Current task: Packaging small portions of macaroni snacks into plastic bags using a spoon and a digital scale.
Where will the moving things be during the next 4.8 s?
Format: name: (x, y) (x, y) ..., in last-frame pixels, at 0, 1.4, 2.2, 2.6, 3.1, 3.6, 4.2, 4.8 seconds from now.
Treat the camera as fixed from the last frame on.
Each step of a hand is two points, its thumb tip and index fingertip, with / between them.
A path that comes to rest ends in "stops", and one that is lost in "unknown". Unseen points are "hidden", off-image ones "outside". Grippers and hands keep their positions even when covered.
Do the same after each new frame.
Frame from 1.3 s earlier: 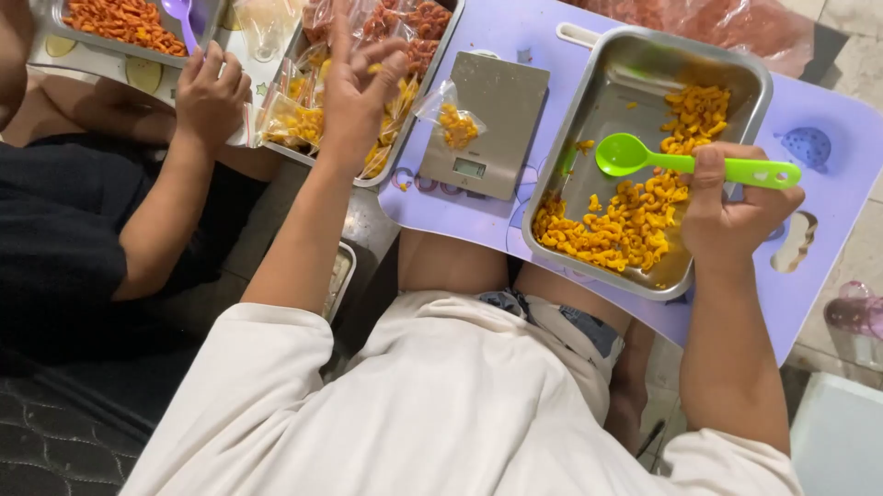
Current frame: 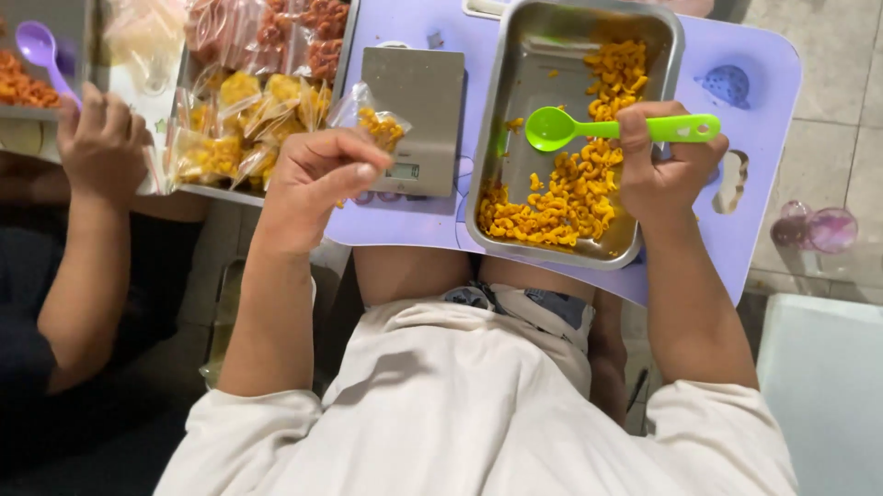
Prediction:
green plastic spoon: (617, 130) (608, 127) (593, 169) (593, 187) (582, 206) (610, 195) (617, 192) (567, 215)
small clear zip bag of yellow macaroni: (374, 123) (369, 117) (339, 103) (354, 122) (384, 140) (403, 152) (416, 157) (430, 168)
left hand: (377, 169)/(386, 168) (355, 106)/(334, 115) (339, 76)/(335, 94) (381, 104)/(379, 99) (420, 131)/(400, 130) (437, 143)/(416, 140) (449, 149)/(428, 146) (460, 158)/(441, 155)
right hand: (630, 110)/(620, 123) (625, 107)/(621, 113) (609, 161)/(612, 165) (610, 178)/(609, 179) (597, 195)/(593, 194) (640, 191)/(630, 194) (655, 201)/(646, 197) (581, 206)/(576, 207)

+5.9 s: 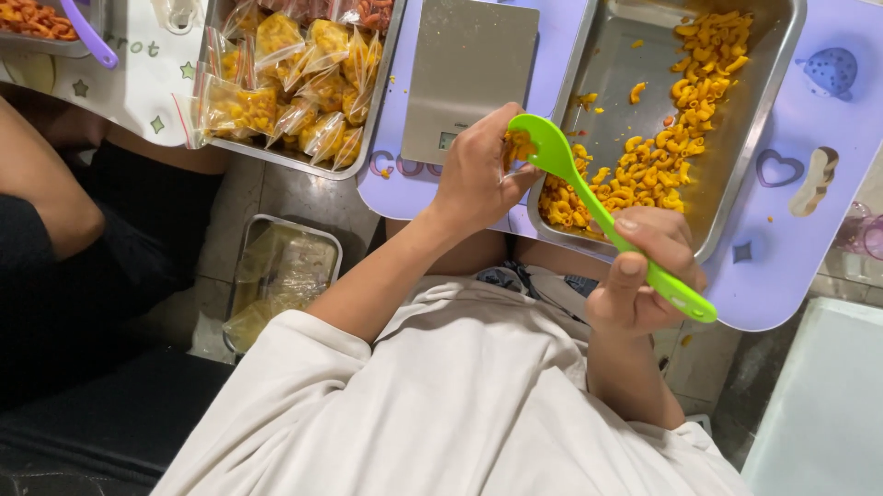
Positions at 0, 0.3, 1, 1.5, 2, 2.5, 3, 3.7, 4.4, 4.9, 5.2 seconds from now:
green plastic spoon: (604, 220) (599, 232) (630, 242) (618, 239) (618, 240) (617, 241) (616, 240) (623, 227) (637, 227) (641, 224) (659, 222)
small clear zip bag of yellow macaroni: (519, 149) (508, 153) (445, 109) (441, 111) (441, 111) (441, 111) (458, 113) (439, 109) (456, 112) (462, 81) (461, 72)
left hand: (542, 158)/(530, 145) (544, 151)/(534, 137) (457, 76)/(424, 29) (414, 85)/(377, 40) (435, 88)/(402, 43) (429, 95)/(414, 59) (456, 112)/(437, 70) (434, 84)/(433, 105) (448, 130)/(453, 53) (455, 97)/(478, 52) (480, 104)/(476, 14)
right hand: (632, 253)/(619, 229) (622, 290)/(615, 248) (653, 265)/(648, 247) (639, 260)/(635, 240) (638, 260)/(635, 240) (643, 258)/(632, 242) (640, 254)/(632, 240) (638, 241)/(634, 227) (654, 242)/(653, 227) (657, 235)/(655, 222) (671, 233)/(671, 220)

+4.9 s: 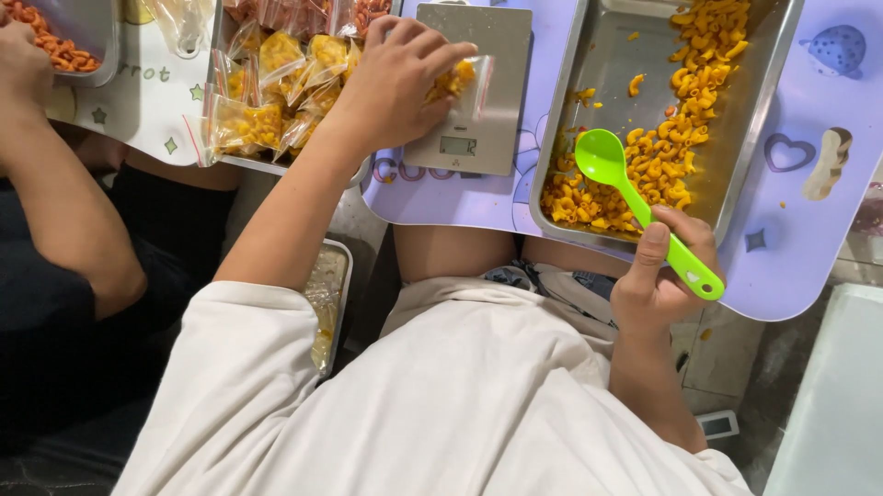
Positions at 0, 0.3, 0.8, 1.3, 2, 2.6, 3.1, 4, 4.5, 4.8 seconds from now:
green plastic spoon: (643, 214) (661, 211) (656, 228) (656, 226) (691, 230) (658, 195) (650, 224) (615, 244) (661, 216) (646, 216)
small clear zip bag of yellow macaroni: (458, 83) (456, 73) (469, 81) (526, 164) (525, 172) (513, 158) (538, 167) (530, 159) (558, 152) (558, 158)
left hand: (453, 98)/(473, 53) (477, 104)/(467, 16) (475, 87)/(474, 29) (519, 148)/(543, 105) (575, 169)/(534, 173) (560, 149)/(520, 159) (581, 163)/(543, 166) (557, 158)/(533, 156) (525, 143)/(582, 107) (563, 144)/(592, 127)
right hand: (660, 224)/(657, 211) (673, 221)/(674, 208) (684, 232)/(671, 226) (683, 233)/(674, 223) (740, 266)/(723, 250) (657, 211)/(656, 197) (677, 226)/(666, 224) (617, 293)/(629, 265) (675, 233)/(672, 217) (661, 226)/(656, 215)

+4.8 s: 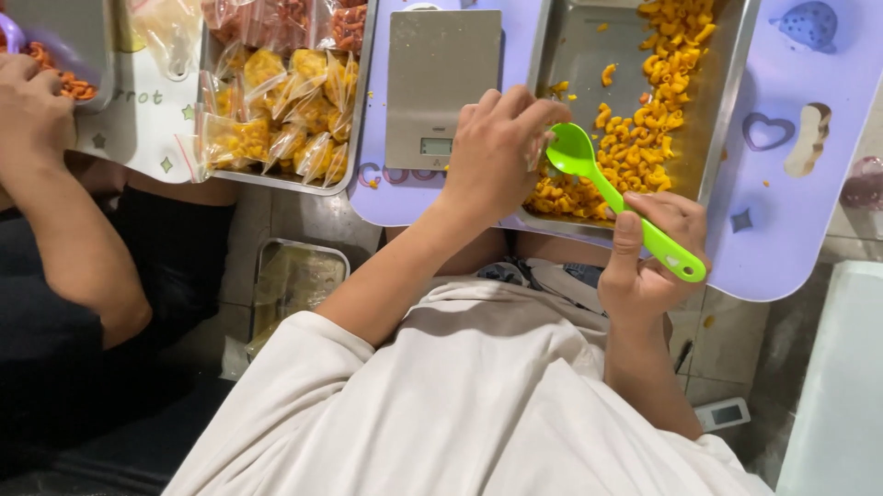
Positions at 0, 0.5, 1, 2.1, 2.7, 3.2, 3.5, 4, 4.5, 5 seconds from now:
green plastic spoon: (617, 201) (615, 207) (639, 210) (649, 207) (648, 218) stops
small clear zip bag of yellow macaroni: (535, 152) (503, 138) (508, 142) (472, 113) (459, 110) (459, 110) (471, 115) (408, 81) (315, 136) (326, 137)
left hand: (538, 138)/(563, 118) (555, 142)/(523, 123) (560, 144)/(531, 126) (502, 81)/(474, 38) (407, 78)/(377, 40) (446, 85)/(435, 65) (456, 85)/(452, 85) (379, 73)/(377, 74) (310, 149)/(311, 128) (375, 231)/(369, 226)
right hand: (630, 210)/(628, 200) (626, 209)/(618, 204) (666, 212)/(653, 207) (659, 252)/(661, 230) (657, 247)/(658, 230) (654, 242)/(652, 226) (655, 242)/(654, 224) (658, 245)/(658, 229) (648, 249)/(648, 233) (658, 242)/(672, 241)

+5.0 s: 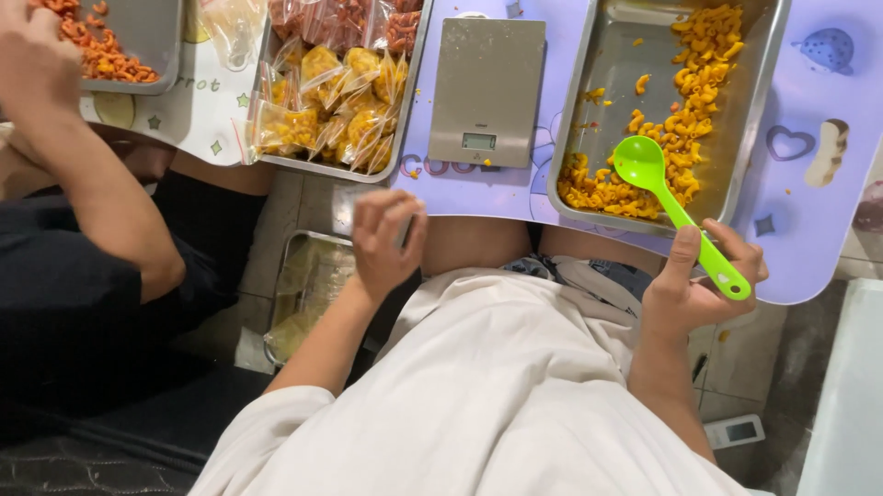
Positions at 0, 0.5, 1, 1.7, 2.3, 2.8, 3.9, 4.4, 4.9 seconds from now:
green plastic spoon: (677, 216) (638, 201) (662, 265) stops
left hand: (422, 211)/(418, 205) (488, 246)/(489, 239) (463, 212)/(468, 234) (477, 203)/(466, 208) (462, 199)/(470, 198) (475, 199)/(466, 185) (486, 197)/(474, 188) (489, 192)/(472, 180) (486, 194)/(469, 182)
right hand: (694, 227)/(706, 229) (671, 253)/(698, 257) (622, 302)/(637, 320) (590, 257)/(602, 279) (590, 253)/(600, 277) (589, 242)/(599, 261) stops

